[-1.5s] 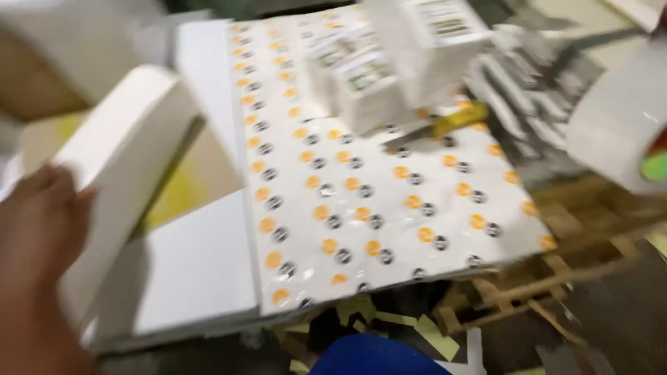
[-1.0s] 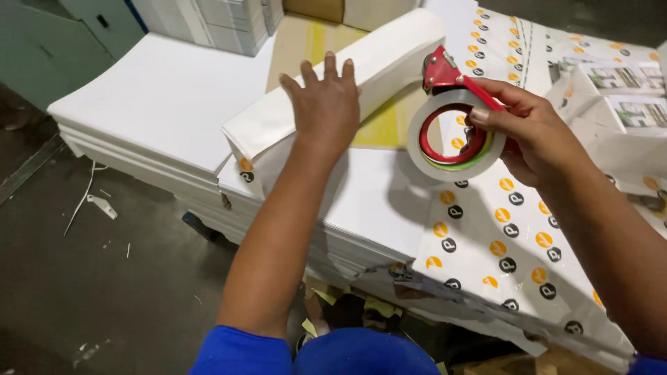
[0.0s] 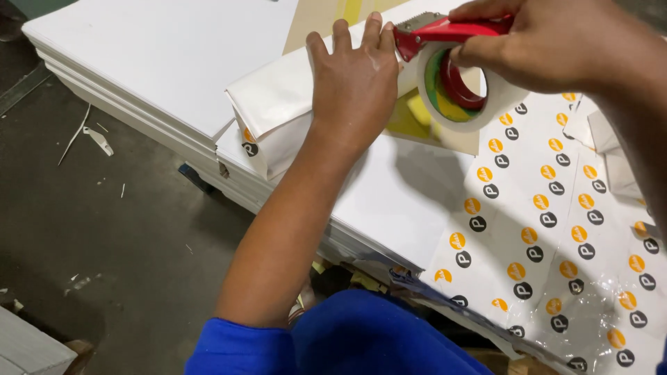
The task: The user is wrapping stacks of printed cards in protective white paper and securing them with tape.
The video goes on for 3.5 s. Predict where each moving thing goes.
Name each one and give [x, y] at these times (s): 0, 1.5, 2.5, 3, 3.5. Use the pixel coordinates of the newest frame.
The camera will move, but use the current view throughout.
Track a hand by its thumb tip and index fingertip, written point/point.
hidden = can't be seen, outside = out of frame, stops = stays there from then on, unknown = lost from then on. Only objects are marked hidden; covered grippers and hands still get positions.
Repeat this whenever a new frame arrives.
long white paper-wrapped package: [360, 73] [367, 61] [396, 66] [381, 61] [388, 71]
red tape dispenser with clear tape roll: [459, 65] [468, 81] [603, 327] hidden hidden
left hand: [392, 64]/[382, 22] [384, 79]/[427, 40] [405, 108]/[426, 53] [383, 83]/[354, 28] [363, 96]/[380, 29]
right hand: [466, 63]/[464, 28] [437, 84]/[454, 64] [607, 365]/[574, 289] unknown

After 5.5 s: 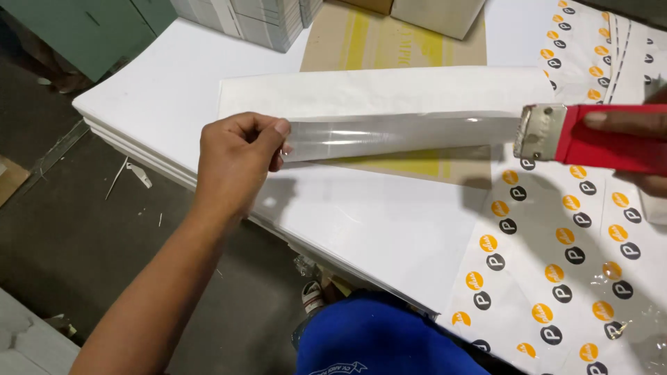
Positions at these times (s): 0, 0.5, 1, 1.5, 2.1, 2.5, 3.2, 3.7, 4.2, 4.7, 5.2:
long white paper-wrapped package: [386, 109] [386, 109] [386, 109] [386, 109] [370, 123] [383, 116] [398, 106] [364, 132] [356, 134] [353, 131] [349, 128]
red tape dispenser with clear tape roll: hidden [575, 106] [572, 112] [589, 115] [615, 106] [651, 110] [637, 207] [570, 242] [530, 260] stops
left hand: [287, 125]/[289, 137] [295, 122]/[291, 118] [291, 126]/[255, 80] [277, 117]/[248, 81] [467, 178]/[473, 107] [472, 160]/[490, 103] [482, 147]/[500, 91] [497, 187]/[517, 122] [354, 119]/[349, 64] [349, 142]/[345, 77] [327, 146]/[318, 78]

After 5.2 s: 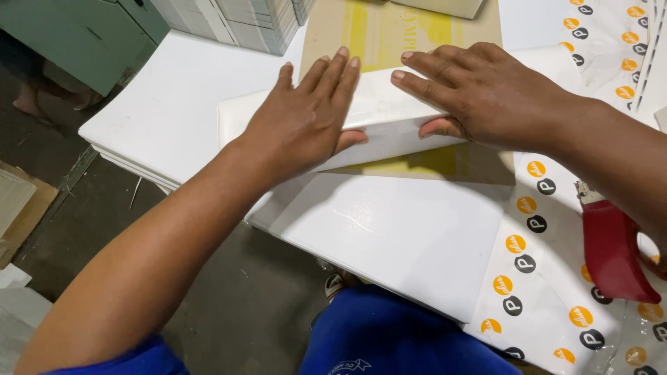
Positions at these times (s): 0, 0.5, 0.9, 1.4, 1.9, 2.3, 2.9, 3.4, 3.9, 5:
long white paper-wrapped package: [391, 115] [395, 119] [404, 114] [399, 110] [389, 111] [420, 127] [430, 135] [426, 148] [426, 162] [414, 144]
left hand: [366, 138]/[350, 60] [271, 169]/[258, 90] [406, 126]/[379, 43] [340, 143]/[321, 62] [325, 153]/[330, 59] [394, 164]/[372, 104] [408, 79]/[465, 112] [398, 85]/[463, 121] [378, 112]/[426, 109] [339, 219]/[330, 216]
right hand: [423, 139]/[398, 74] [534, 149]/[506, 68] [416, 129]/[401, 62] [381, 132]/[385, 65] [451, 132]/[425, 45] [497, 69]/outside [482, 111]/[430, 96] [476, 126]/[427, 91] [488, 148]/[440, 132] [403, 242]/[441, 232]

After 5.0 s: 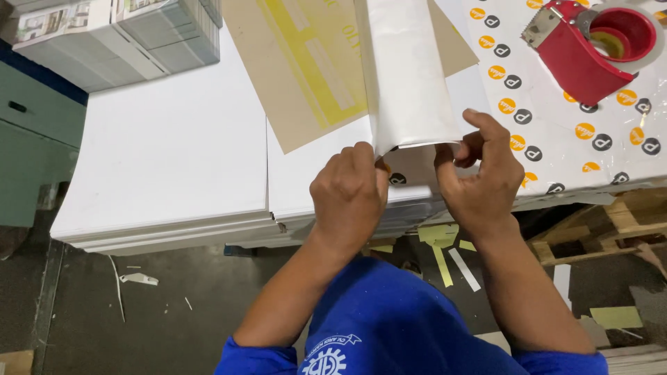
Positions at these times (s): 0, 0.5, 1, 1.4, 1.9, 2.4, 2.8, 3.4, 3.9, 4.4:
long white paper-wrapped package: [404, 57] [410, 45] [411, 34] [409, 37] [406, 27] [415, 22] [424, 18] [435, 19] [420, 14] outside
left hand: [373, 166]/[366, 166] [374, 160]/[371, 140] [399, 153]/[407, 122] [405, 144]/[403, 127] [406, 140]/[398, 124] [399, 108]/[379, 111] [401, 112]/[393, 123] [420, 172]/[397, 185] [430, 100]/[472, 19] [421, 101]/[455, 44]
right hand: [439, 151]/[471, 116] [465, 139]/[475, 118] [439, 128]/[431, 118] [455, 132]/[461, 99] [413, 110]/[403, 61] [410, 111]/[410, 62] [411, 113]/[412, 67] [416, 115]/[414, 62] [449, 113]/[474, 82] [451, 91]/[459, 91]

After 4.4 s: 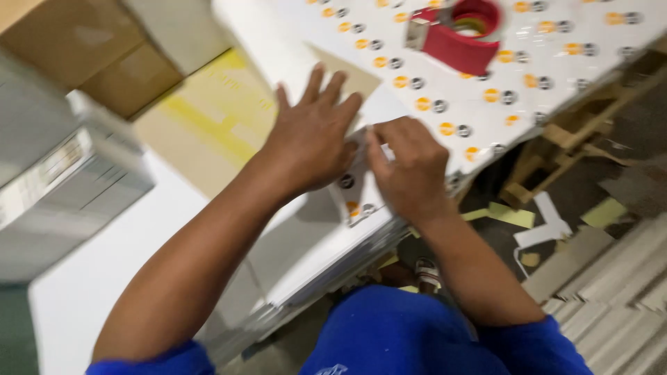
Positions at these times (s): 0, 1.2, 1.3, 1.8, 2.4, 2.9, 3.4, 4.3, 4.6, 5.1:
long white paper-wrapped package: [292, 68] [304, 72] [305, 75] [306, 74] [321, 98] [324, 93] [326, 98] [328, 107] [321, 104] [323, 109]
left hand: [351, 149]/[355, 95] [361, 145]/[330, 76] [363, 146]/[330, 74] [378, 134]/[332, 77] [330, 147]/[338, 78] [328, 140]/[336, 75] [328, 154]/[336, 78] [368, 169]/[359, 181] [333, 212]/[353, 181] [329, 225]/[353, 178]
right hand: [369, 136]/[375, 134] [369, 184]/[374, 186] [362, 183]/[369, 182] [351, 184]/[354, 178] [375, 224]/[369, 192] [386, 218]/[371, 192] [383, 207]/[363, 183] [395, 239]/[380, 199] [395, 236]/[370, 203] [378, 191]/[379, 170]

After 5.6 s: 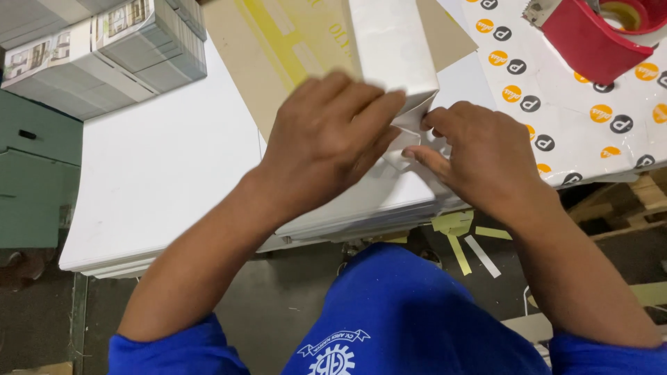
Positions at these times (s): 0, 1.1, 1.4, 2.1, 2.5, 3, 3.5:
left hand: [390, 138]/[400, 96] [404, 127]/[460, 57] [386, 108]/[451, 50] [394, 107]/[444, 52] [400, 107]/[444, 53] [410, 106]/[445, 58] [407, 122]/[444, 51]
right hand: [411, 153]/[430, 129] [428, 122]/[433, 119] [427, 123]/[433, 119] [404, 171]/[410, 148] [412, 158]/[408, 147] [410, 163]/[405, 150] [416, 139]/[420, 141]

